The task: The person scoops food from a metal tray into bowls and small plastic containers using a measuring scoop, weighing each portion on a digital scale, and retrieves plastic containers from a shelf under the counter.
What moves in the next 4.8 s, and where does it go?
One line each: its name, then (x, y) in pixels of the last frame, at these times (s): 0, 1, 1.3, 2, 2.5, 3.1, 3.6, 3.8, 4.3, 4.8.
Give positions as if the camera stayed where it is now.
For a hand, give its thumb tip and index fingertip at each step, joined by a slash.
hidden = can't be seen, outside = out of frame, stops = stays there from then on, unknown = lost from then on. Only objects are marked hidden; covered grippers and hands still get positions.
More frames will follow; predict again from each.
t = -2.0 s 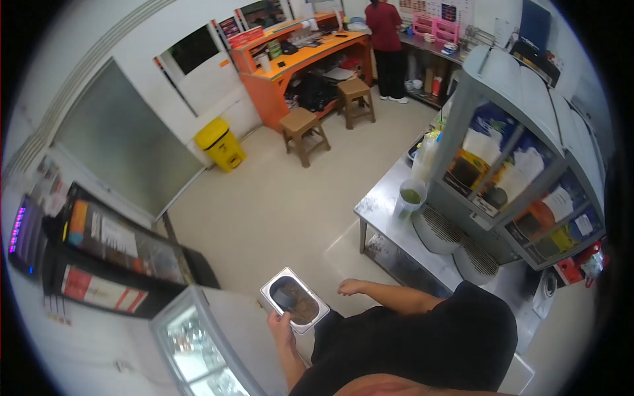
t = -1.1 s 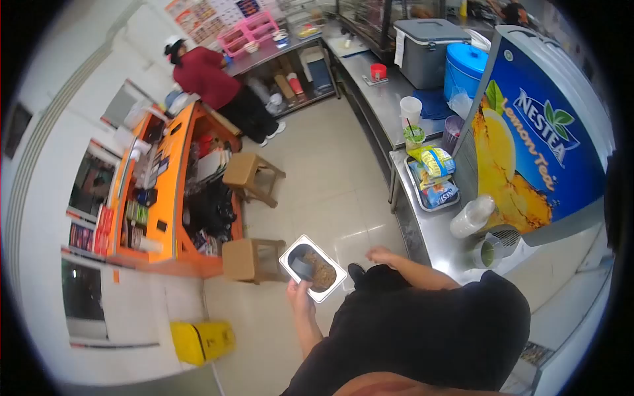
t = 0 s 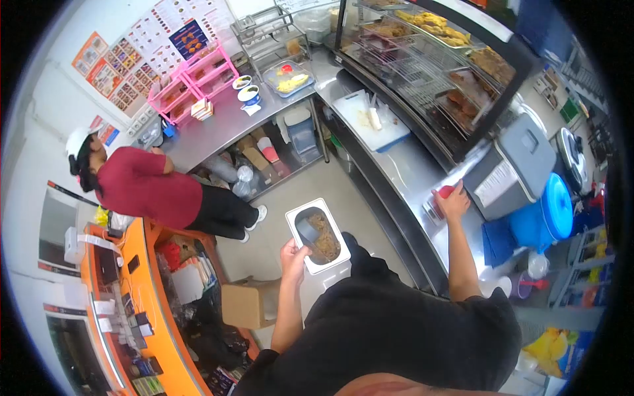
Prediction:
rectangular metal tray of shredded meat: (317, 236) (298, 108) (248, 112) (235, 102) (230, 100) (227, 110) (233, 106) (244, 107) (316, 116) (386, 167)
divided paper bowl with egg and greens: (249, 96) (249, 96) (249, 96) (249, 90) (248, 86) (250, 77) (265, 77) (289, 90) (421, 176) (467, 210)
red measuring cup: (446, 195) (422, 164) stops
left hand: (309, 249)/(309, 240) (290, 115)/(291, 111) (244, 118)/(244, 115) (231, 105)/(231, 107) (228, 104)/(230, 105) (224, 116)/(223, 113) (229, 111)/(228, 110) (238, 112)/(238, 111) (308, 119)/(311, 114) (375, 169)/(379, 162)
right hand: (437, 193)/(462, 181) (378, 115)/(380, 113) (280, 96)/(283, 95) (255, 92)/(259, 92) (252, 89)/(259, 88) (254, 81)/(258, 81) (267, 81)/(274, 83) (292, 96)/(297, 96) (424, 186)/(432, 190) (467, 223)/(467, 223)

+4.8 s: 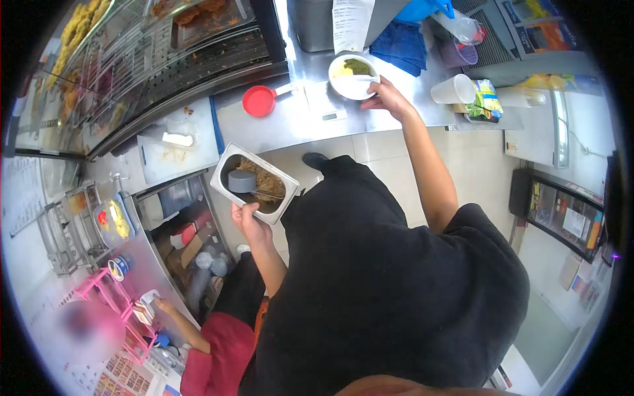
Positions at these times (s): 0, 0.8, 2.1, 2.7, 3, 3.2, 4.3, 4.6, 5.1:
rectangular metal tray of shredded meat: (255, 184) (263, 183) (226, 196) (227, 198) (234, 188) (243, 173) (252, 154) (255, 153) (249, 154)
grey measuring scoop: (241, 181) (241, 181) (241, 181) (241, 181) (241, 181) (241, 181) (257, 130) (266, 136) (245, 125)
divided paper bowl with egg and greens: (354, 77) (368, 75) (328, 94) (321, 93) stops
left hand: (255, 205)/(245, 192) (264, 202)/(256, 195) (229, 211)/(226, 207) (230, 213)/(226, 207) (238, 205)/(233, 198) (244, 191)/(238, 186) (262, 170)/(256, 164) (262, 172)/(255, 165) (253, 168)/(252, 165)
right hand: (370, 90)/(366, 82) (327, 134)/(316, 120) (350, 103)/(347, 102) (340, 102)/(339, 100) (342, 94)/(348, 85) (279, 141)/(280, 135) (274, 159)/(273, 152) (268, 170)/(270, 163) (250, 155)/(248, 153)

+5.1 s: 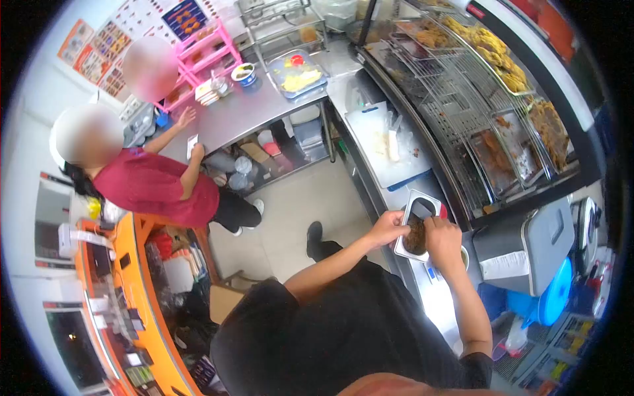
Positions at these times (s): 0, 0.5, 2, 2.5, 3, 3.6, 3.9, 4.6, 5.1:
rectangular metal tray of shredded meat: (418, 225) (435, 233) (414, 246) (385, 250) (373, 228) (406, 238) (418, 247) (421, 253) (416, 253)
grey measuring scoop: (422, 210) (440, 225) (409, 237) (381, 232) (381, 232) (407, 236) (424, 229) (404, 246) (393, 244)
left hand: (408, 229)/(409, 228) (429, 234)/(427, 233) (401, 250)/(406, 246) (372, 253)/(377, 248) (363, 236)/(367, 232) (393, 249)/(396, 246) (405, 253)/(409, 249) (411, 259)/(416, 250) (405, 263)/(410, 253)
right hand: (430, 230)/(431, 228) (453, 231)/(454, 231) (415, 276)/(422, 264) (458, 280)/(461, 284) (455, 277)/(452, 279) (405, 255)/(412, 251) (432, 252)/(434, 249) (426, 259)/(422, 261) (412, 266)/(412, 269)

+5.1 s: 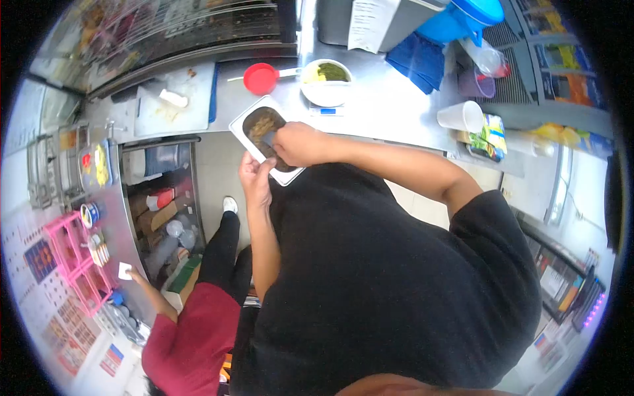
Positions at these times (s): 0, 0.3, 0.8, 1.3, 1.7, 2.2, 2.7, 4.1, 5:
rectangular metal tray of shredded meat: (269, 139) (268, 144) (262, 143) (259, 143) (266, 139) (277, 139) (292, 139) (288, 113) (289, 113)
grey measuring scoop: (271, 140) (275, 142) (276, 136) (275, 136) (281, 129) (297, 134) (324, 123) (341, 95) (344, 91)
left hand: (273, 157)/(265, 145) (271, 163)/(264, 152) (265, 163)/(258, 156) (262, 161)/(254, 155) (272, 162)/(260, 151) (289, 164)/(275, 151) (308, 158)/(296, 153) (302, 131)/(291, 128) (303, 127)/(294, 129)
right hand: (282, 150)/(289, 149) (278, 145)/(279, 150) (284, 143)/(291, 144) (282, 133)/(293, 145) (290, 129)/(300, 142) (312, 133)/(320, 146) (346, 128)/(357, 138) (343, 78)/(355, 82) (347, 71)/(360, 72)

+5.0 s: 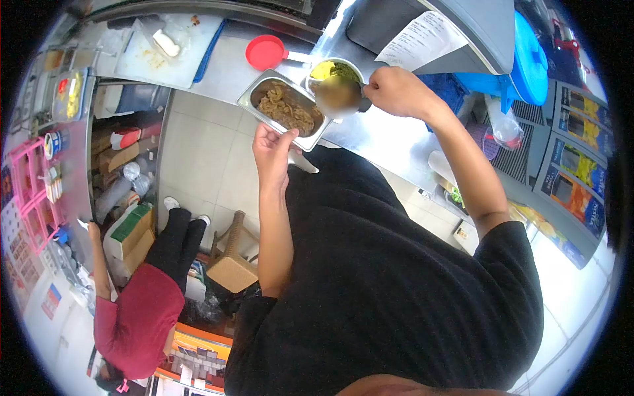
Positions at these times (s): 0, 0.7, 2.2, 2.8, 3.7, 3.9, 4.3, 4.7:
rectangular metal tray of shredded meat: (285, 109) (274, 117) (283, 135) (300, 132) (300, 129) (298, 129) (299, 129) (287, 135)
grey measuring scoop: (351, 98) (363, 100) (299, 137) (351, 101) (327, 117) (321, 125) (336, 113) (323, 120)
left hand: (294, 129)/(284, 128) (279, 140)/(266, 131) (290, 158)/(277, 148) (309, 151)/(299, 146) (309, 148)/(299, 145) (309, 149)/(300, 144) (307, 150)/(298, 142) (293, 157)/(282, 146)
right hand: (369, 89)/(381, 94) (384, 100)/(393, 113) (331, 157)/(325, 148) (374, 129)/(372, 122) (345, 141)/(349, 138) (342, 147)/(346, 145) (351, 140)/(351, 134) (342, 144)/(344, 140)

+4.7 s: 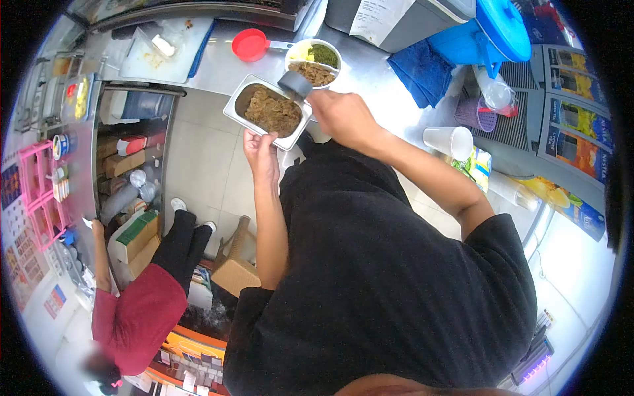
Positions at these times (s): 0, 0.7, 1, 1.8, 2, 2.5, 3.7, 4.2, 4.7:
rectangular metal tray of shredded meat: (267, 111) (269, 73) (279, 60) (268, 86) (267, 93) (256, 120) (256, 109) (247, 122) (242, 129)
grey measuring scoop: (294, 85) (335, 67) (340, 74) (324, 43) (258, 79) (233, 107) (258, 95) (230, 107) (237, 134)
left hand: (275, 132)/(263, 122) (265, 98)/(255, 79) (270, 85)/(259, 61) (258, 117)/(245, 96) (256, 125)/(245, 104) (244, 148)/(239, 133) (253, 133)/(242, 119) (248, 149)/(235, 140) (246, 155)/(235, 147)
right hand: (315, 107)/(317, 104) (354, 75)/(351, 77) (360, 80)/(353, 84) (358, 63)/(352, 68) (306, 88)/(314, 84) (255, 118)/(261, 114) (288, 110)/(296, 104) (263, 119)/(270, 110) (244, 132)/(252, 131)

